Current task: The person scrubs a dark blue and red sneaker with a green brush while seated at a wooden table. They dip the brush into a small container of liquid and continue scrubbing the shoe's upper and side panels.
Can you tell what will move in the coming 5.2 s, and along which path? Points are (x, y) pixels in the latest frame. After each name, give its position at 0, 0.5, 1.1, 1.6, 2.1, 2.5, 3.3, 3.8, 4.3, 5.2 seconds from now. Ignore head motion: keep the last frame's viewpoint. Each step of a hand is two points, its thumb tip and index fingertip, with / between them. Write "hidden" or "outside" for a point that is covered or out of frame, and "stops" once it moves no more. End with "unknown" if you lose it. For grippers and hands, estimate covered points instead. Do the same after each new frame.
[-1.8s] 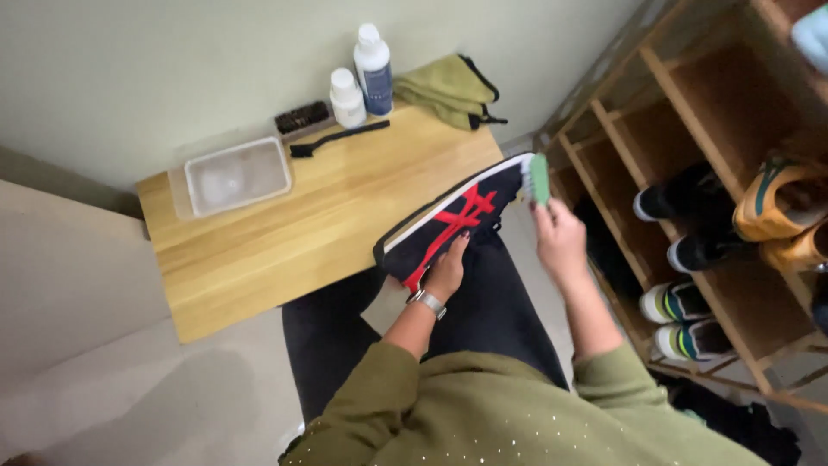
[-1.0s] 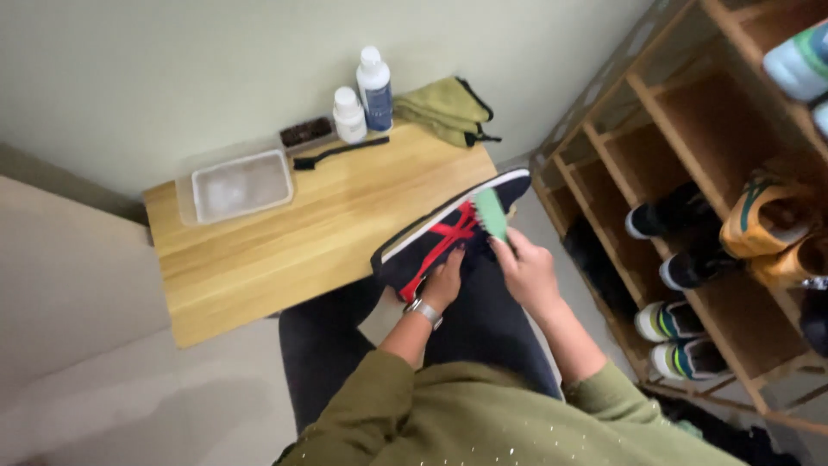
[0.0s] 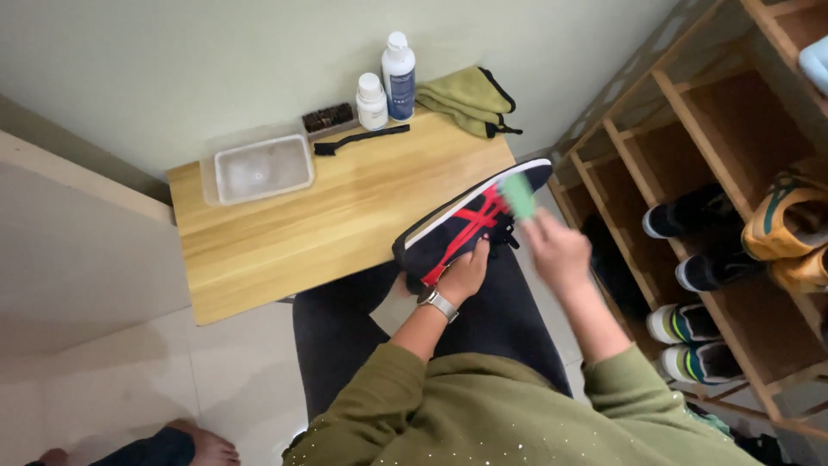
dark blue and red sneaker: (468, 224) (462, 205) (454, 200) (456, 187) (447, 188) (447, 185) (476, 211) (481, 229) (482, 231) (496, 225)
green scrub brush: (521, 203) (504, 201) (526, 186) (539, 182) (547, 182) (544, 184) (507, 195) (520, 197) (519, 215) (531, 212)
left hand: (490, 240)/(486, 242) (471, 223)/(482, 235) (451, 206)/(460, 212) (440, 174)/(455, 189) (388, 215)/(342, 196) (417, 228)/(372, 203) (447, 264)/(442, 208) (451, 273)/(462, 215) (448, 272)/(475, 213) (452, 273)/(489, 216)
right hand: (522, 223)/(532, 212) (511, 222)/(516, 211) (533, 203)/(539, 217) (539, 200)/(539, 210) (548, 195)/(543, 208) (546, 200)/(538, 199) (526, 158)/(534, 195) (536, 167)/(540, 183) (527, 172)/(535, 195) (544, 164)/(559, 200)

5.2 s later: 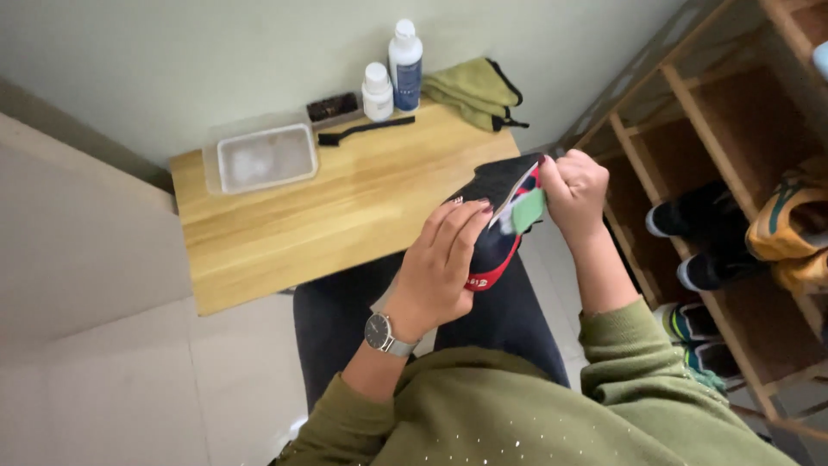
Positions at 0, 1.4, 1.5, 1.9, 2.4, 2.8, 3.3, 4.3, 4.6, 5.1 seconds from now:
dark blue and red sneaker: (497, 217) (502, 223) (496, 223) (494, 212) (486, 214) (478, 216) (471, 212) (473, 210) (469, 209) (458, 203)
green scrub brush: (532, 206) (544, 217) (540, 230) (536, 223) (531, 203) (520, 204) (516, 191) (531, 171) (514, 185) (518, 182)
left hand: (451, 265)/(490, 208) (461, 272)/(505, 219) (458, 268)/(499, 219) (457, 259)/(493, 211) (452, 250)/(471, 202) (440, 257)/(451, 196) (450, 265)/(426, 196) (444, 266)/(441, 199) (444, 265)/(438, 199) (438, 263)/(419, 193)
right hand: (546, 157)/(561, 194) (554, 169)/(566, 203) (548, 183)/(566, 223) (543, 179)/(557, 208) (545, 164)/(557, 198) (543, 179)/(549, 200) (534, 169)/(540, 187) (548, 149)/(552, 174) (529, 158)/(534, 172) (541, 162)/(543, 177)

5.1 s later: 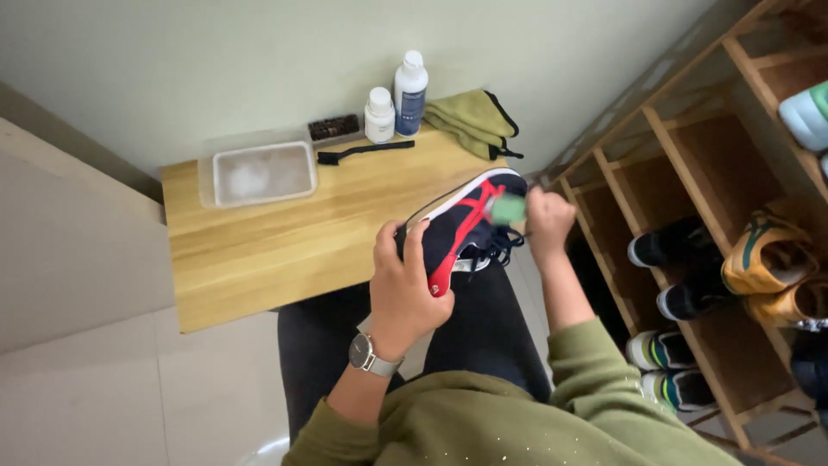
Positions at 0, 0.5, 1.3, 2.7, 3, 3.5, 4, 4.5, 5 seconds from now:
dark blue and red sneaker: (462, 229) (461, 219) (435, 203) stops
green scrub brush: (512, 208) (518, 192) (490, 183) (459, 193) (458, 189) (452, 197) (497, 168) (481, 192) (516, 179)
left hand: (438, 287)/(424, 217) (434, 285)/(417, 214) (417, 226)/(387, 190) (408, 165)/(437, 166) (414, 165)/(439, 166) (409, 172)/(434, 171) (421, 180)/(438, 179) (421, 179)/(438, 179) (421, 172)/(442, 174)
right hand: (536, 190)/(537, 205) (541, 176)/(541, 201) (517, 166)/(515, 190) (481, 167)/(494, 185) (486, 163)/(500, 177) (477, 185)/(481, 206) (526, 157)/(525, 181) (508, 175)/(509, 175) (548, 171)/(541, 198)

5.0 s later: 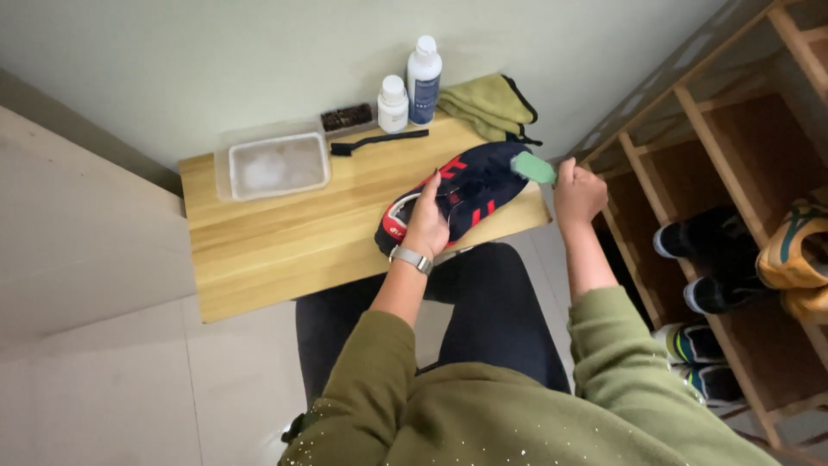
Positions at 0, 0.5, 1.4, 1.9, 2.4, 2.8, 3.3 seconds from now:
dark blue and red sneaker: (453, 198) (458, 203) (468, 216) stops
green scrub brush: (538, 171) (554, 208) (492, 215) (545, 172) (523, 212) (562, 176) (568, 157)
left hand: (439, 167)/(460, 168) (413, 260)/(366, 209) (450, 251)/(403, 225) (444, 247)/(400, 226) (446, 248)/(402, 220) (440, 248)/(400, 213) (421, 247)/(391, 212)
right hand: (572, 162)/(564, 191) (576, 198)/(569, 232) (525, 185)/(529, 192) (585, 156)/(585, 180) (556, 183)/(559, 196) (584, 162)/(587, 187) (592, 143)/(591, 171)

